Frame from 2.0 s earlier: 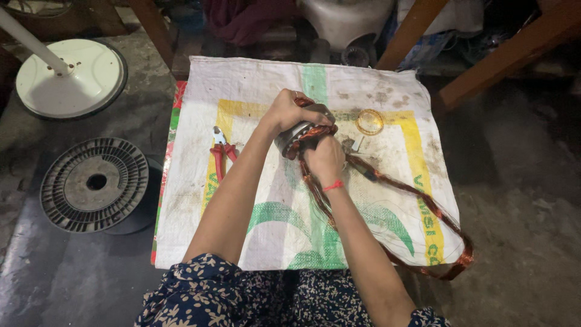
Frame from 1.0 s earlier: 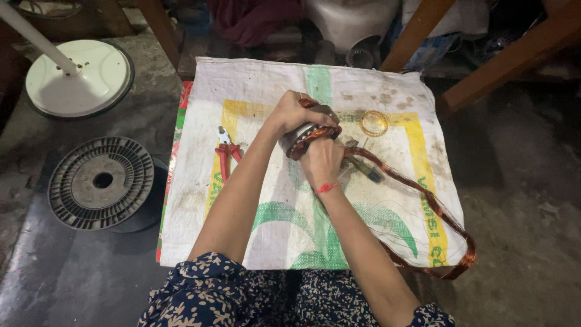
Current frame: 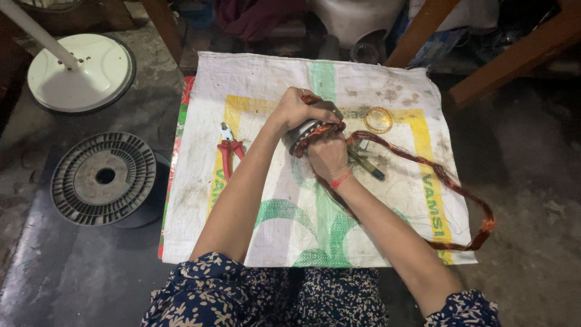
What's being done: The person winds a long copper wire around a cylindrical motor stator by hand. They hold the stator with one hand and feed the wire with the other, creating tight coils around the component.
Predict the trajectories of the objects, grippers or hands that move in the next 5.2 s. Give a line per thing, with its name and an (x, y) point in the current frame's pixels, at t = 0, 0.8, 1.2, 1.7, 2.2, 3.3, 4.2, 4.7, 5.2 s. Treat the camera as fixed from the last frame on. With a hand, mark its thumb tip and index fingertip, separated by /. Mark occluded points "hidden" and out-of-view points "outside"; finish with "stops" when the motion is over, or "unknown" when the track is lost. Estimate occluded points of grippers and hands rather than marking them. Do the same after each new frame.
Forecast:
metal motor stator with copper windings: (312, 129) (313, 126) (312, 126) (312, 127) (310, 128) (313, 130) (315, 130) (314, 128) (301, 102)
long copper wire coil loop: (413, 158) (412, 151) (413, 149) (413, 142) (412, 139) (417, 141) (419, 141) (388, 162) (348, 141)
left hand: (329, 119)/(321, 108) (328, 116)/(321, 106) (328, 116)/(319, 105) (328, 115)/(316, 101) (329, 118)/(328, 114) (329, 119)/(328, 115) (328, 125)/(329, 113) (326, 120)/(319, 87) (315, 95)/(309, 65)
right hand: (312, 146)/(315, 145) (309, 144)/(314, 145) (309, 144)/(310, 143) (306, 146)/(304, 139) (313, 148)/(314, 146) (321, 155)/(325, 152) (327, 163)/(330, 158) (334, 215)/(339, 212) (294, 196)/(298, 192)

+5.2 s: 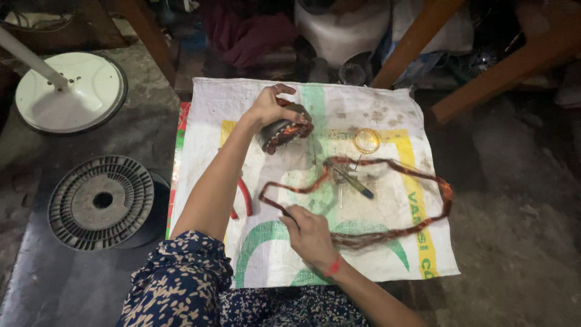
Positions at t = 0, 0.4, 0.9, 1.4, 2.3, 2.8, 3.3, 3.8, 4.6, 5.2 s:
long copper wire coil loop: (330, 164) (328, 159) (306, 191) (280, 162) (294, 163) (303, 167) (293, 170) (290, 171) (297, 167) (296, 163)
left hand: (300, 121)/(294, 93) (296, 120)/(280, 97) (273, 200)/(277, 195) (283, 177)/(291, 184) (286, 181)/(298, 192) (291, 176)/(301, 187) (287, 175)/(300, 177) (281, 176)/(293, 181) (279, 177)/(282, 180) (260, 172)/(265, 177)
right hand: (282, 217)/(286, 214) (281, 207)/(286, 207) (275, 216)/(276, 210) (291, 159)/(278, 144) (305, 156)/(304, 159) (311, 164)/(311, 169) (305, 173)/(290, 162) (302, 169)/(292, 165) (315, 159)/(318, 164) (331, 151)/(333, 157)

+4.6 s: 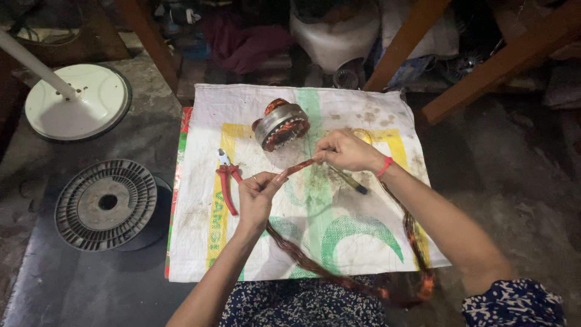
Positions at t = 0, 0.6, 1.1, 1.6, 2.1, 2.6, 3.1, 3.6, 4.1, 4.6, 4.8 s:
long copper wire coil loop: (300, 166) (299, 163) (293, 168) (300, 164) (313, 156) (302, 168) (312, 166) (309, 161) (309, 156) (331, 145) (331, 154)
left hand: (283, 176)/(285, 179) (265, 172)/(270, 176) (244, 174)/(250, 180) (277, 197)/(220, 177) (305, 169)/(301, 175) (286, 179)/(292, 176) (275, 182)/(281, 188) (264, 187)/(268, 192) (300, 172)/(293, 148) (322, 151)/(322, 158) (321, 160)/(321, 166)
right hand: (317, 159)/(320, 163) (331, 151)/(334, 157) (342, 157)/(345, 165) (334, 144)/(337, 151) (326, 148)/(326, 150) (325, 167)/(316, 163) (352, 161)/(344, 164) (353, 147)/(353, 154) (333, 147)/(334, 152) (344, 140)/(339, 150) (343, 152)/(344, 162)

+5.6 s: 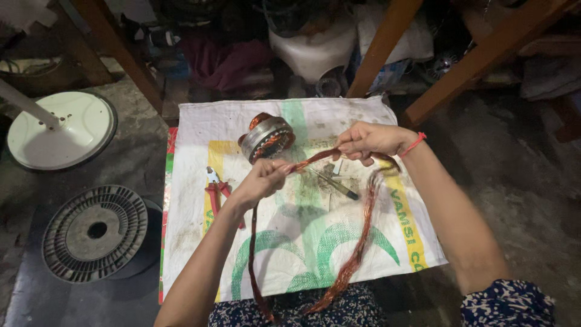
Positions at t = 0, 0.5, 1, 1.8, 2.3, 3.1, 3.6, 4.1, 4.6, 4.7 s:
long copper wire coil loop: (316, 158) (317, 151) (319, 145) (302, 138) (293, 143) (302, 148) (302, 147) (295, 158) stops
left hand: (290, 167)/(302, 173) (311, 160)/(311, 161) (295, 147)/(296, 156) (279, 159)/(286, 167) (271, 165)/(276, 172) (266, 170)/(272, 180) (281, 148)/(294, 159) (278, 167)/(279, 175) (275, 166)/(271, 184) (271, 156)/(282, 184)
right hand: (342, 152)/(338, 161) (324, 149)/(327, 161) (341, 156)/(331, 153) (328, 125)/(325, 131) (314, 127)/(311, 127) (342, 137)/(350, 143) (318, 140)/(324, 150) (307, 153)/(315, 160) (322, 152)/(325, 164) (321, 147)/(324, 159)

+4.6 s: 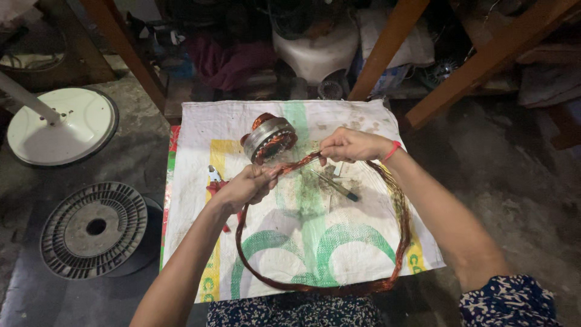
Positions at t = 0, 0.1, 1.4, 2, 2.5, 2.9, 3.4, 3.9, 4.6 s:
long copper wire coil loop: (298, 163) (299, 161) (285, 154) (284, 162) (298, 149) (290, 147) (302, 160) stops
left hand: (276, 168)/(272, 186) (272, 158)/(282, 185) (272, 154)/(276, 172) (274, 165)/(280, 174) (292, 150)/(292, 152) (271, 147)/(272, 157) (281, 169)/(284, 181) (299, 166)/(297, 168) (280, 170)/(279, 175)
right hand: (322, 155)/(325, 166) (321, 150)/(324, 162) (295, 158)/(300, 155) (299, 161)/(305, 166) (297, 150)/(294, 157) (303, 159)/(292, 152) (316, 154)/(317, 167) (305, 158)/(305, 163) (321, 155)/(322, 170)

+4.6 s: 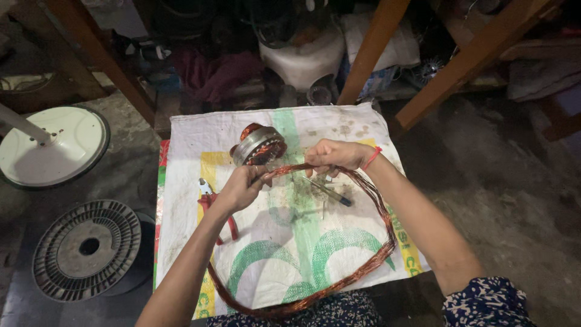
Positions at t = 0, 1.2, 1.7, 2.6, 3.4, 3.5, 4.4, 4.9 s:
long copper wire coil loop: (290, 168) (295, 158) (301, 164) (304, 159) (296, 151) (297, 149) (302, 144) (307, 141)
left hand: (271, 178)/(270, 183) (272, 178)/(272, 186) (289, 182)/(292, 169) (268, 176)/(275, 171) (257, 171)/(264, 169) (257, 169)/(263, 166) (286, 157)/(287, 142) (284, 153)/(289, 145)
right hand: (310, 161)/(313, 176) (319, 153)/(318, 162) (318, 162)/(316, 156) (351, 159)/(343, 157) (353, 152)/(340, 140) (350, 167)/(336, 155) (323, 155)/(313, 145) (348, 157)/(336, 157)

